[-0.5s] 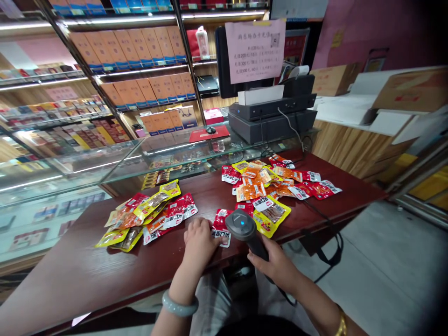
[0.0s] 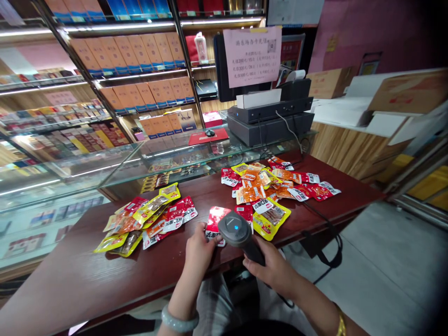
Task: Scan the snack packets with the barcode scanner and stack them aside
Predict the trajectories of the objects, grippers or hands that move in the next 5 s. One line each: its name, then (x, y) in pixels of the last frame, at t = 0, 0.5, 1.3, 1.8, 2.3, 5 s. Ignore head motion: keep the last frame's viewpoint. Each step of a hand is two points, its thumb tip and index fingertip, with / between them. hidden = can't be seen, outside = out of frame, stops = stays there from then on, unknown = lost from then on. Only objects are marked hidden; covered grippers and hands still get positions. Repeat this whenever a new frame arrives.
handheld barcode scanner: (240, 236) (241, 241) (266, 231) (251, 232) (254, 233) (282, 232)
small red snack packet: (217, 224) (195, 217) (200, 217) stops
small red snack packet: (245, 213) (245, 213) (244, 211) (232, 214) (181, 212) hidden
left hand: (215, 236)/(208, 232) (178, 217)/(166, 225) (233, 226)/(232, 222) (231, 228)/(224, 227) (181, 212)/(166, 208) (252, 203)/(248, 208)
right hand: (241, 262)/(239, 251) (242, 267)/(236, 251) (265, 253)/(266, 247) (250, 259)/(254, 253) (255, 259)/(258, 250) (283, 253)/(278, 245)

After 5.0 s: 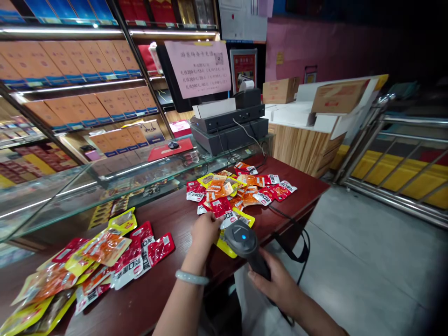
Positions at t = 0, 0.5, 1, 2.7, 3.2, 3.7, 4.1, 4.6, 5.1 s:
handheld barcode scanner: (246, 246) (216, 247) (203, 259) (188, 249) (186, 246) (219, 212) (230, 203) (205, 203) (193, 222)
red and white snack packet: (222, 211) (186, 229) (140, 241) (132, 246) hidden hidden hidden hidden hidden
yellow snack packet with clear window: (238, 227) (238, 227) (238, 227) (159, 248) (128, 244) (140, 220) stops
orange snack packet: hidden hidden hidden hidden hidden (215, 186) (213, 182) (187, 199) (149, 223)
left hand: (220, 217)/(215, 225) (193, 233)/(181, 246) (149, 240)/(141, 256) (169, 254)/(153, 264) (135, 243)/(112, 252) (200, 191)/(197, 190) (214, 190)/(208, 187) unknown
right hand: (246, 273)/(244, 262) (215, 280)/(217, 267) (203, 294)/(206, 278) (183, 283)/(191, 270) (184, 277)/(188, 263) (213, 232)/(217, 227) (221, 222)/(226, 216) (194, 225)/(204, 220) (188, 247)/(192, 237)

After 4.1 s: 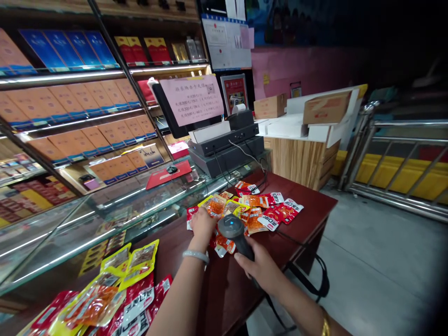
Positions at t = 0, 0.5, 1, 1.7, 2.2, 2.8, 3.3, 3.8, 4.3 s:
handheld barcode scanner: (235, 233) (208, 239) (196, 263) (220, 247) (211, 253) (200, 262) (220, 246) (213, 250) (208, 253)
orange snack packet: (216, 207) (188, 231) (148, 265) (157, 253) stops
red and white snack packet: hidden hidden hidden (204, 222) (183, 239) (131, 272) (128, 282) stops
red and white snack packet: hidden hidden (181, 227) (181, 227) (181, 227) (181, 227) (185, 220) (192, 230) (170, 253)
right hand: (227, 259)/(233, 250) (198, 269)/(208, 260) (192, 300)/(197, 282) (210, 285)/(215, 260) unknown

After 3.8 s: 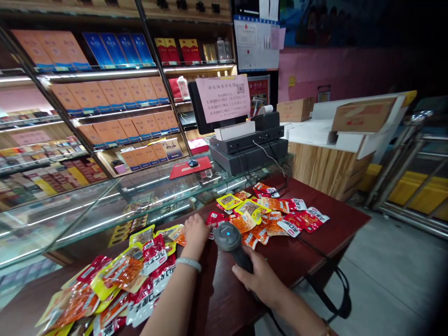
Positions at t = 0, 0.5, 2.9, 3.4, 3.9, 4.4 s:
handheld barcode scanner: (232, 244) (230, 244) (244, 284) (269, 281) (274, 281) (262, 289)
red and white snack packet: (216, 220) (201, 237) hidden hidden hidden hidden
orange and tan snack packet: hidden hidden (254, 243) (254, 243) (247, 247) (210, 269)
left hand: (210, 224)/(204, 222) (205, 231)/(200, 234) (161, 265)/(156, 264) (238, 252)/(231, 247) (232, 254)/(231, 245) (199, 279)/(193, 286)
right hand: (224, 279)/(222, 256) (219, 283)/(226, 265) (248, 326)/(247, 309) (274, 317)/(264, 291) (278, 315)/(269, 291) (266, 326)/(263, 308)

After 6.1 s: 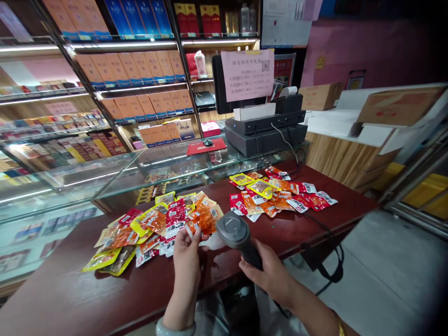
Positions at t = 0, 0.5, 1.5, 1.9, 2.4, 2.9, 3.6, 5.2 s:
handheld barcode scanner: (238, 237) (250, 243) (261, 235) (235, 230) (224, 232) (208, 234) (211, 238) (247, 235)
orange and tan snack packet: (204, 220) (165, 213) (165, 214) (165, 214) (165, 214) (165, 214) hidden hidden
red and white snack packet: (237, 203) (237, 203) (230, 206) (213, 219) (193, 222) (187, 226) hidden (144, 244)
left hand: (202, 226)/(193, 230) (168, 215)/(158, 214) (227, 212)/(214, 214) (213, 230)/(200, 235) (195, 231)/(180, 239) (190, 230)/(177, 243) unknown
right hand: (236, 264)/(239, 256) (252, 268)/(249, 257) (262, 258)/(261, 251) (235, 257)/(238, 249) (223, 259)/(228, 254) (204, 259)/(214, 253) (210, 263)/(211, 250) (246, 258)/(246, 250)

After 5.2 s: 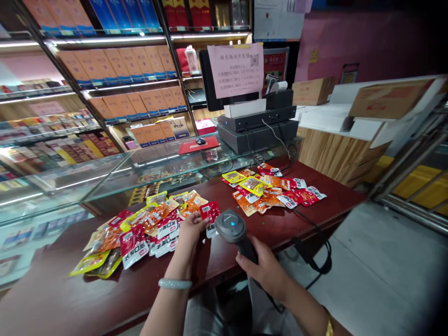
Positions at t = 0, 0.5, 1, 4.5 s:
handheld barcode scanner: (235, 233) (225, 237) (239, 233) (261, 222)
red and white snack packet: hidden (205, 217) (164, 215) hidden
yellow snack packet: (253, 186) (253, 186) (253, 186) (226, 201)
right hand: (233, 256)/(234, 248) (224, 261)/(226, 254) (236, 256)/(232, 238) (259, 242)/(260, 237)

